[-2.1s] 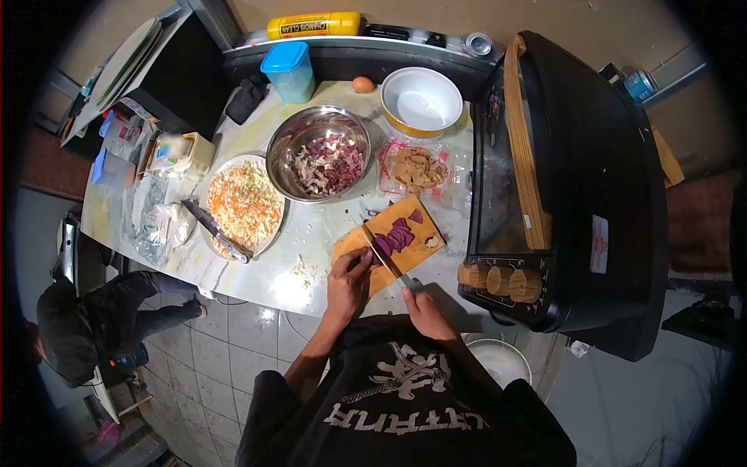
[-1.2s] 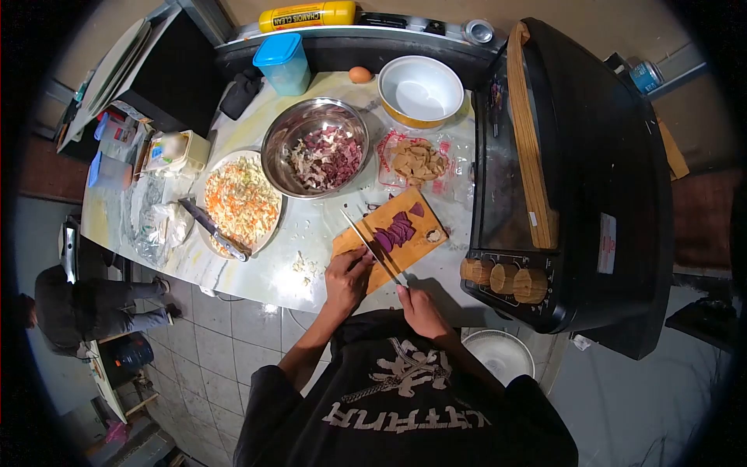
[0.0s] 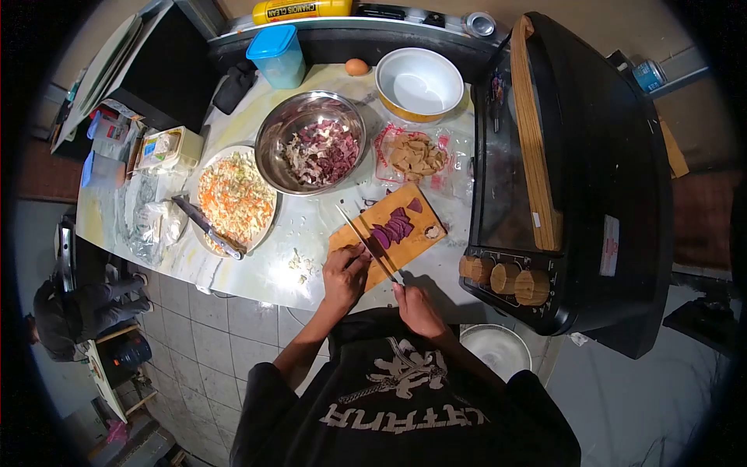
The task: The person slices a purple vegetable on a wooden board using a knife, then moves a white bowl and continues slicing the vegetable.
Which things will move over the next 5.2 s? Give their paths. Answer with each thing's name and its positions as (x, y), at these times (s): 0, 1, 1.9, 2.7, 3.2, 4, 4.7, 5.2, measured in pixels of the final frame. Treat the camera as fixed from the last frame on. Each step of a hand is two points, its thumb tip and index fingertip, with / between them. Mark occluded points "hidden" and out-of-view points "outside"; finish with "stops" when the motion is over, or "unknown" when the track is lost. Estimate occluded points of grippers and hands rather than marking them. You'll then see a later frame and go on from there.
right hand: (395, 285)/(402, 295) (390, 275)/(401, 294) (388, 272)/(398, 292) (390, 273)/(402, 295) (390, 273)/(397, 292) (399, 278)/(412, 295) stops

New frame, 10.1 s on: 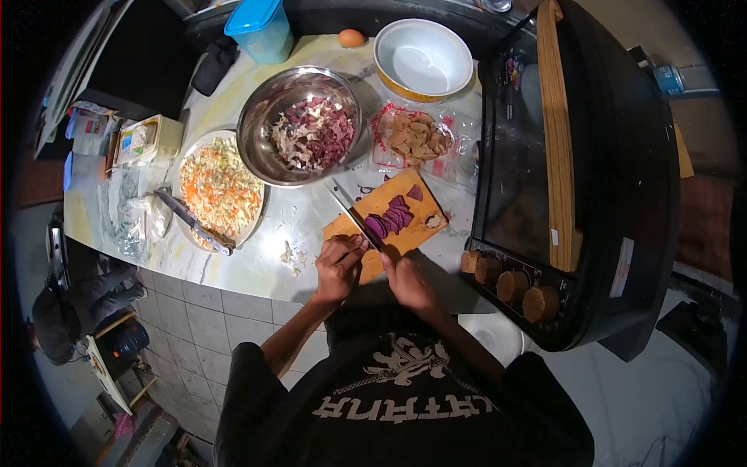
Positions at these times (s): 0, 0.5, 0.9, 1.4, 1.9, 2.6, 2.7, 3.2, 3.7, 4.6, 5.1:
kitchen knife with pale green handle: (360, 225) (367, 232) (376, 244) (376, 240) (377, 236) (375, 240) (376, 240) (374, 236) (367, 235) stops
right hand: (383, 257)/(395, 275) (390, 267)/(402, 286) (398, 285)/(408, 286) (400, 273)/(415, 287) (405, 273)/(417, 289) (399, 273)/(410, 289) (398, 274)/(408, 288) (398, 272)/(408, 285) (394, 273)/(404, 286) stops

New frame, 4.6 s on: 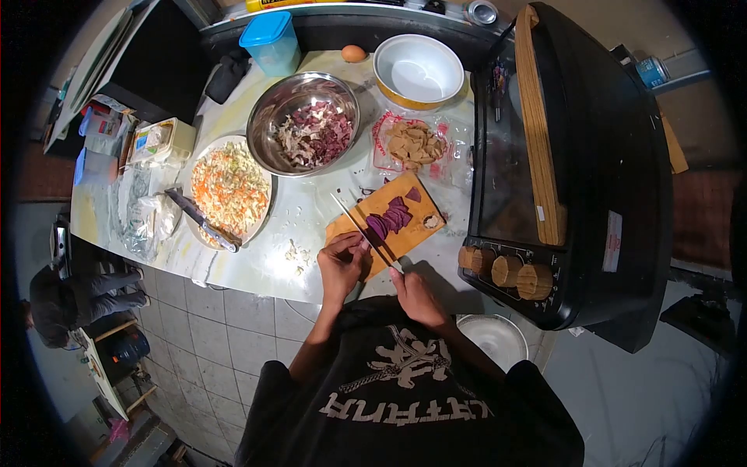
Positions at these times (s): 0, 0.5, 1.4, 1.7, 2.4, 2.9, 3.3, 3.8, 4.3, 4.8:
kitchen knife with pale green handle: (368, 236) (367, 236) (364, 230) (366, 230) (361, 224) (369, 234) (371, 233) (381, 227) (369, 232) (359, 232)
right hand: (393, 271)/(404, 287) (390, 266)/(404, 285) (384, 259)/(396, 279) (385, 260)/(396, 279) (383, 253)/(394, 274) (390, 262)/(403, 283) (392, 261)/(406, 282) (401, 253)/(410, 274) (392, 262)/(402, 282) (386, 264)/(396, 280)

